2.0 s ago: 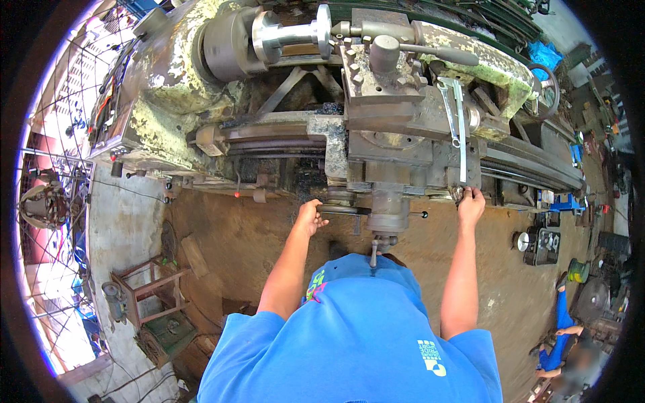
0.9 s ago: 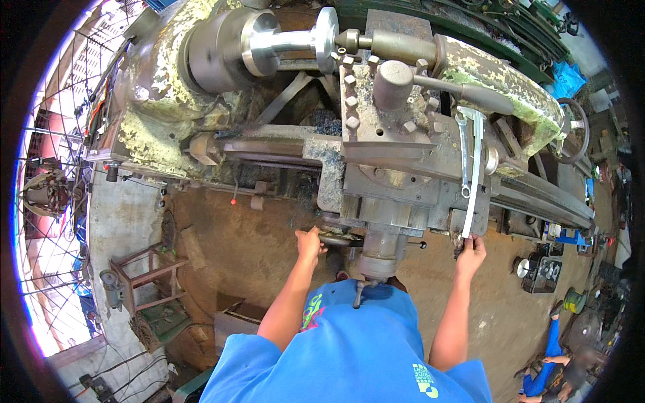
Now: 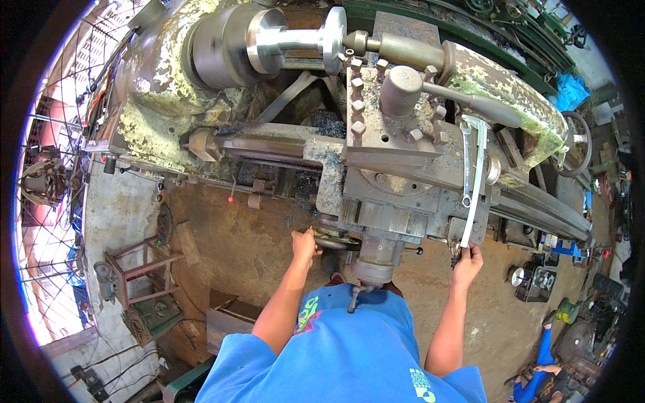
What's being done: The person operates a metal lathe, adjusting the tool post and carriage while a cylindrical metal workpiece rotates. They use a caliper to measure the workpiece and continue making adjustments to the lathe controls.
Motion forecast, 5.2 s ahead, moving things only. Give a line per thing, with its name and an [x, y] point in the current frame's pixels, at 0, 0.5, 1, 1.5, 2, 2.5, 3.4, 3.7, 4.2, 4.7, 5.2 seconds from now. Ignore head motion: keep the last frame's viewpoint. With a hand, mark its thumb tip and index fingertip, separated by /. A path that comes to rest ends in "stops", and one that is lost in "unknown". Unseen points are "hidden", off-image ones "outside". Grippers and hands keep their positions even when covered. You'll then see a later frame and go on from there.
right hand: [466, 245]/[462, 245] [468, 243]/[463, 243] [469, 244]/[464, 243] [428, 249]/[422, 250] [428, 248]/[420, 249] [429, 248]/[420, 250] [434, 248]/[423, 247] [439, 255]/[426, 256] [417, 263]/[410, 267] stops

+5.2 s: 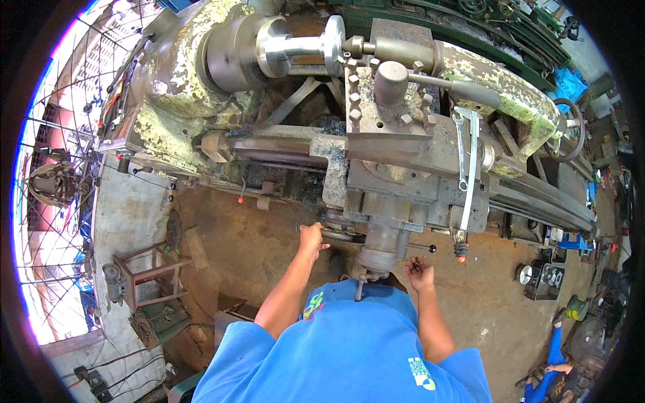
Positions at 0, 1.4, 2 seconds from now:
right hand: [424, 256]/[415, 258] [438, 249]/[433, 249] [457, 250]/[461, 246]

